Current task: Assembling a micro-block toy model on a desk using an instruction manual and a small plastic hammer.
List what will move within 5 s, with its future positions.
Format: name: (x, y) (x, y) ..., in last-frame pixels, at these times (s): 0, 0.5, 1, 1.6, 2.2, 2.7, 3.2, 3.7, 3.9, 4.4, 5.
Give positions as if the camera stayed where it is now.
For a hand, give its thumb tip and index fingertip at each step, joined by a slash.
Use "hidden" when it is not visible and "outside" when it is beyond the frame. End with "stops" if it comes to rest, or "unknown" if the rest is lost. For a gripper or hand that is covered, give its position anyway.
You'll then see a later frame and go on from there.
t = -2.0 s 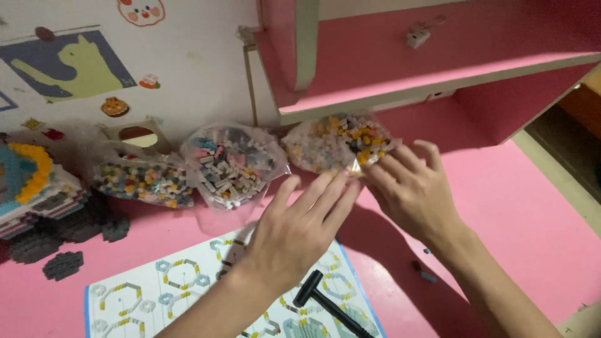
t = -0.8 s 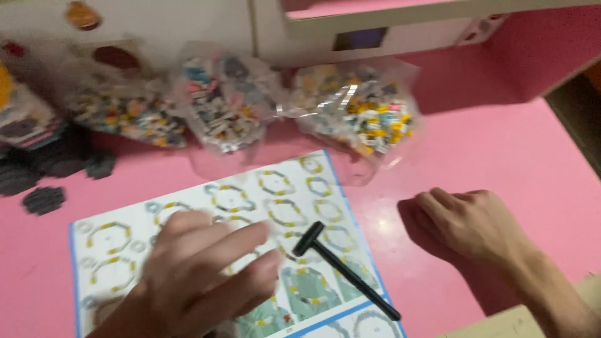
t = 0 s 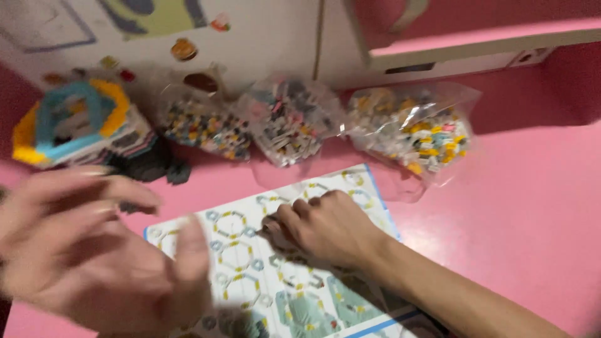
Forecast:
left hand: (176, 213)/(114, 198) (392, 142)/(424, 130) (397, 139)/(402, 140) (390, 134)/(394, 165) (418, 158)/(426, 155) (372, 182)/(382, 193) (387, 200)/(398, 207) (370, 219)/(382, 222) (318, 256)/(322, 234) (233, 305)/(223, 304) (197, 293)/(201, 305)
right hand: (270, 224)/(292, 222) (464, 158)/(456, 143) (429, 133)/(438, 109) (440, 129)/(436, 136) (436, 180)/(441, 172) (435, 116)/(430, 112) (398, 126)/(395, 127) (392, 237)/(392, 246) (354, 296)/(354, 303) outside/(282, 337) outside/(292, 329)

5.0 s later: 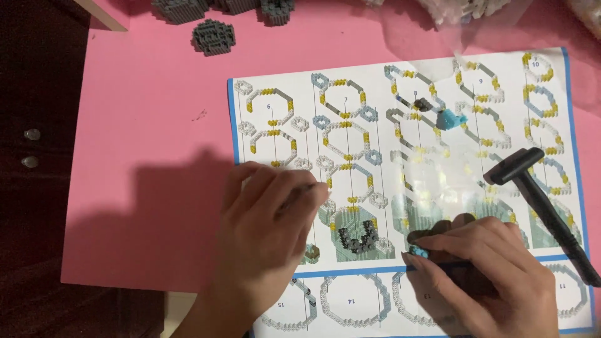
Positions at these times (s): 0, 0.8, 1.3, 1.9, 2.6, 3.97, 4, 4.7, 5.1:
dark gray U-shaped block assembly: (357, 238) (355, 255) (366, 298) (432, 324) hidden (452, 336) (452, 337) (440, 325) (434, 322)
light blue micro brick: (418, 252) (417, 248) (430, 252) (452, 260) (449, 249) (477, 277) (479, 280) (454, 320) (439, 306)
left hand: (309, 183)/(319, 200) (389, 289)/(351, 259) (380, 309)/(359, 299) (395, 314)/(412, 316) (411, 327)/(424, 298) (441, 336)/(443, 314) outside/(442, 315) outside/(425, 310) (421, 326)/(414, 305)
right hand: (408, 261)/(419, 251) (421, 255)/(424, 243) (428, 259)/(435, 253) (456, 263)/(462, 264) (447, 255)/(450, 241) (477, 279)/(473, 263) (477, 285)/(474, 268) (467, 328)/(440, 301) (451, 315)/(433, 285)

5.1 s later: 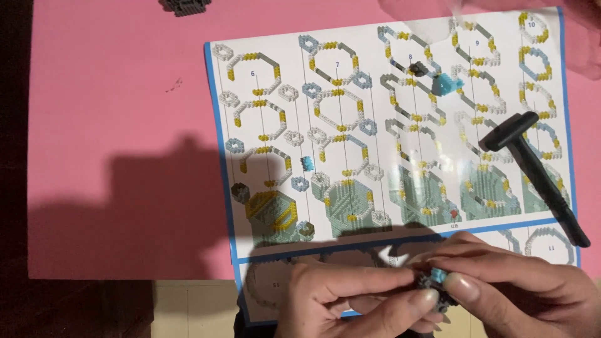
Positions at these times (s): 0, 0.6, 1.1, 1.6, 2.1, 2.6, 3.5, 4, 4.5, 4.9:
dark gray U-shaped block assembly: (434, 291) (427, 301) (432, 306) (431, 307) (429, 310) (421, 311) (412, 309) (420, 302) (389, 237) (392, 215)
light blue micro brick: (439, 275) (428, 278) (423, 279) (422, 280) (421, 282) (415, 288) (427, 311) (430, 295) (407, 225) (408, 203)
left hand: (426, 295)/(417, 275) (417, 293)/(416, 274) (415, 297)/(391, 282) (421, 297)/(419, 285) (418, 297)/(422, 288) (412, 301)/(417, 294) (401, 312)/outside (413, 297)/(407, 307) (360, 219)/(395, 220) (391, 233)/(388, 193)
right hand: (450, 283)/(431, 254) (444, 284)/(424, 262) (445, 281)/(429, 264) (443, 282)/(423, 268) (441, 286)/(419, 274) (428, 298)/(408, 274) (433, 317)/(424, 295) (436, 309)/(428, 282) (549, 226)/(558, 190) (553, 221)/(562, 215)

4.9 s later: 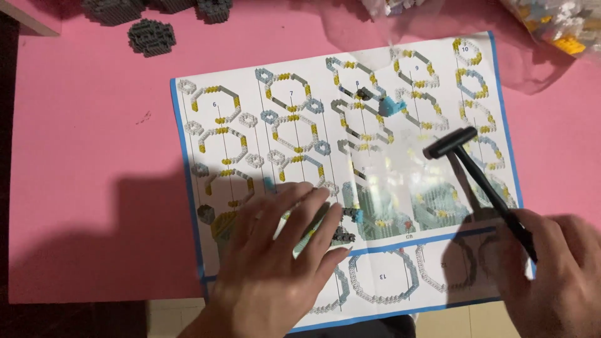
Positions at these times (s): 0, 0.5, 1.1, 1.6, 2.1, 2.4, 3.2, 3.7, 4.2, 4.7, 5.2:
small black plastic hammer: (477, 177) (422, 250) (420, 250) (415, 248) (418, 251) (483, 207) (427, 158) stops
dark gray U-shaped block assembly: (344, 228) (341, 228) (342, 227) (342, 229) (341, 228) (341, 228) (307, 289) outside (316, 251) (328, 263) (329, 257)
light blue micro brick: (358, 216) (357, 216) (360, 215) (358, 216) (356, 218) (355, 218) (325, 288) outside (311, 231) (341, 247) (344, 242)
light blue micro brick: (268, 183) (268, 183) (268, 183) (268, 183) (268, 183) (268, 183) (268, 183) (320, 212) (375, 243) (385, 264) (370, 253)
left hand: (348, 245)/(334, 208) (342, 242)/(330, 219) (343, 236)/(333, 217) (340, 231)/(332, 214) (340, 234)/(331, 214) (357, 245)/(327, 221) (355, 250)/(335, 237) outside/(300, 326) (316, 249)/(331, 247) (329, 282)/(347, 240) (332, 259)/(345, 275)
right hand: (507, 227)/(515, 221) (458, 294)/(451, 288) (462, 294)/(457, 290) (457, 291)/(455, 285) (461, 294)/(453, 287) (527, 259)/(496, 267) (291, 189)/(289, 167) (268, 206)/(280, 184) (371, 257)/(363, 238) (389, 269)/(381, 269) (376, 250)/(362, 251)

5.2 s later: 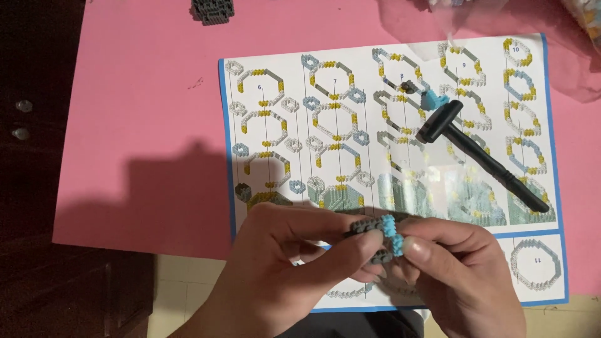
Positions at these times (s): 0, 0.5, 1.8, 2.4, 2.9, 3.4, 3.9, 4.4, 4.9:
dark gray U-shaped block assembly: (371, 238) (371, 235) (371, 236) (371, 234) (373, 233) (373, 232) (371, 223) (372, 218) (370, 200)
light blue micro brick: (388, 225) (392, 226) (391, 222) (389, 221) (391, 220) (390, 219) (385, 210) (386, 205) (386, 186)
light blue micro brick: (397, 245) (389, 244) (393, 250) (391, 252) (392, 251) (387, 248) (386, 234) (385, 226) (389, 204)
left hand: (377, 239)/(386, 257) (382, 237)/(384, 251) (379, 234)/(388, 234) (378, 234)/(386, 231) (380, 231)/(386, 229) (380, 230)/(387, 238) (374, 224)/(381, 220) (374, 218)/(378, 209) (383, 239)/(366, 178)
right hand: (408, 240)/(393, 240) (393, 255)/(396, 242) (405, 251)/(393, 255) (403, 251)/(391, 259) (405, 252)/(393, 254) (401, 250)/(390, 250) (398, 236)/(391, 251) (396, 231)/(387, 235) (402, 214)/(392, 208)

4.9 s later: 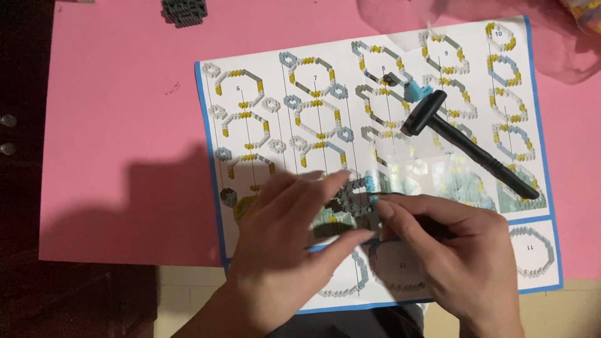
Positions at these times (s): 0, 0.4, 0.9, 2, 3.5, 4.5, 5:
small black plastic hammer: (464, 144) (464, 144) (482, 141) (436, 200) (437, 247) (410, 233) (414, 229)
dark gray U-shaped block assembly: (353, 197) (344, 192) (344, 192) (342, 193) (341, 190) stops
light blue micro brick: (369, 182) (357, 177) (355, 178) (353, 179) stops
light blue micro brick: (373, 201) (362, 196) (362, 197) (361, 197) (359, 195) stops
left hand: (368, 237)/(345, 176) (356, 213)/(339, 177) (354, 247)/(332, 203) (346, 240)/(336, 199) (340, 232)/(333, 198) stops
right hand: (387, 209)/(378, 204) (482, 159)/(507, 135) (496, 179)/(531, 171) (482, 241)/(471, 262) (479, 280)/(471, 278) (458, 267)/(451, 277) (462, 265)/(450, 271)

